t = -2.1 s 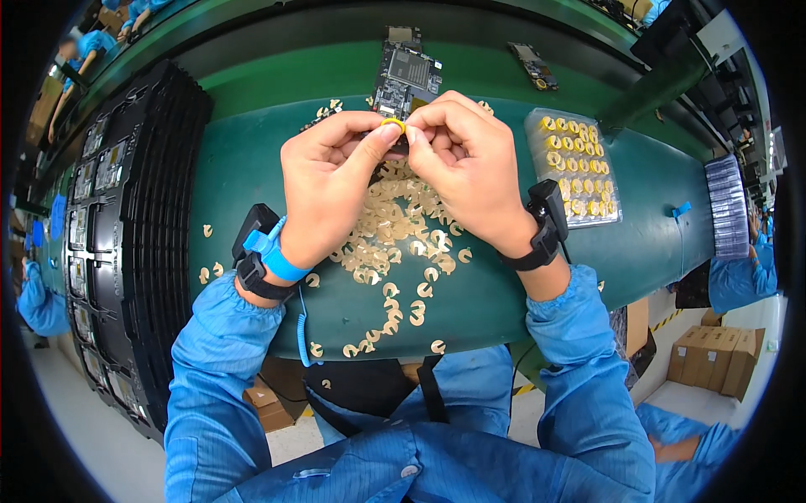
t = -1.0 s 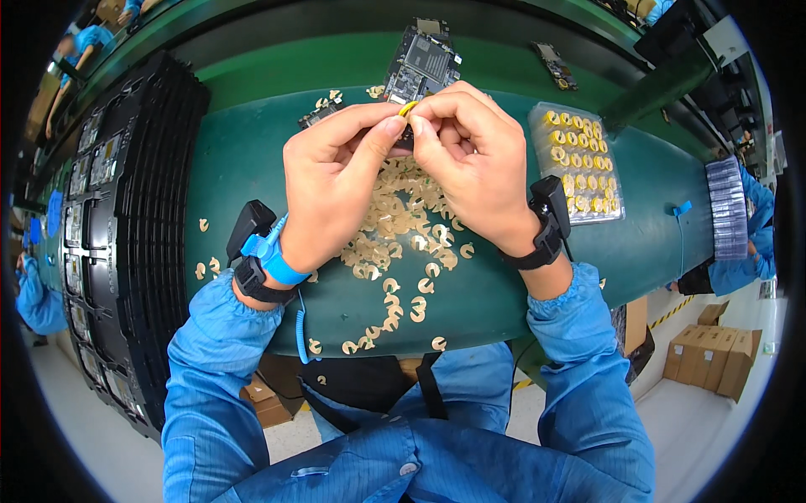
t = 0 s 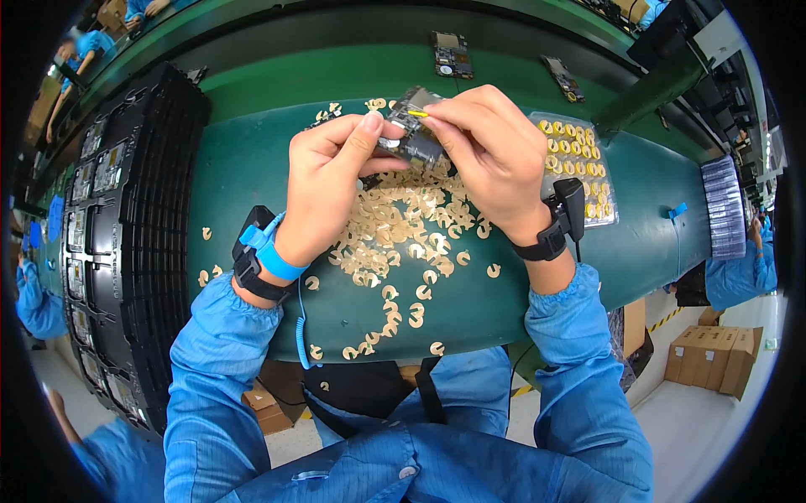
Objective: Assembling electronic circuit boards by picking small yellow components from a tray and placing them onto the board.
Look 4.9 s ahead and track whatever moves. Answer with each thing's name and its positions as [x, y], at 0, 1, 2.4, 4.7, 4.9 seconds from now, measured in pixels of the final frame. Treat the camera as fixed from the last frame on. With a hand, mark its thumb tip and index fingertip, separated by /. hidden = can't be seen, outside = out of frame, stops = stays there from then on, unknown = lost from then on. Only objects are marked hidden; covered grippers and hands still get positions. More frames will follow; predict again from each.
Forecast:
black circuit board: [416, 126] [419, 108] [434, 90] [465, 60] [465, 60]
yellow ring component: [418, 114] [410, 126] [399, 143] hidden hidden
black circuit board: [451, 55] [451, 55] [451, 55] [528, 69] [514, 45]
left hand: [375, 123]/[397, 129] [381, 130]/[392, 106] [392, 141]/[396, 109] [380, 126]/[385, 112] [370, 128]/[381, 117]
right hand: [435, 124]/[439, 110] [426, 122]/[424, 123] [419, 146]/[424, 144] [524, 80]/[542, 64] [504, 45]/[522, 34]

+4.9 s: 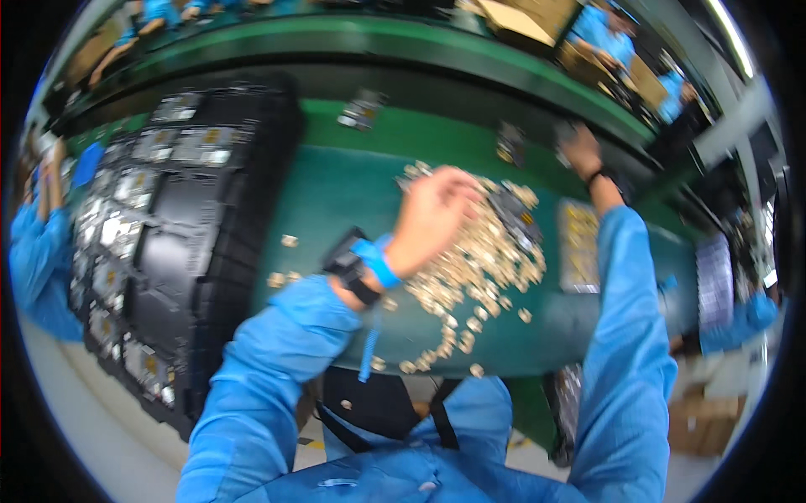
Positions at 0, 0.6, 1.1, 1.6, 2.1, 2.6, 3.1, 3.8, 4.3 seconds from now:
black circuit board: [567, 142] [506, 166] [479, 151] [498, 173] [505, 172] [508, 179] [503, 183] [516, 185] [517, 202]
yellow ring component: hidden hidden [593, 232] [578, 225] [487, 208] [483, 205] [490, 207] [494, 201] [498, 204]
left hand: [470, 195]/[477, 188] [480, 192]/[489, 191] [450, 179]/[456, 165] [466, 195]/[477, 189] [482, 207]/[483, 206] [480, 202]/[481, 204] [484, 203]/[486, 202] [487, 201]/[488, 203] [484, 201]/[493, 209]
right hand: [558, 139]/[573, 132] [519, 178]/[531, 161] [599, 247]/[598, 236] [589, 231]/[587, 228] [494, 213]/[492, 215] [492, 221]/[492, 222] [495, 226]/[499, 223] [499, 218]/[502, 208] [519, 220]/[514, 205]

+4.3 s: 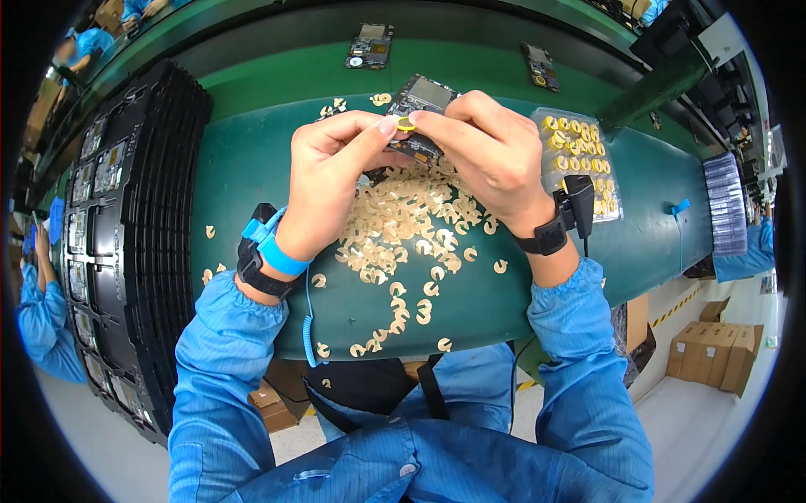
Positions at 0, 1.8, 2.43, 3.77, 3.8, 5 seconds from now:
black circuit board: [419, 116] hidden [433, 92] [432, 87] [431, 87] [414, 92]
right hand: [444, 140]/[426, 121] [416, 134]/[415, 135] [420, 133]/[423, 136] [421, 138]/[422, 129] [422, 138]/[422, 126] [423, 144]/[406, 124]

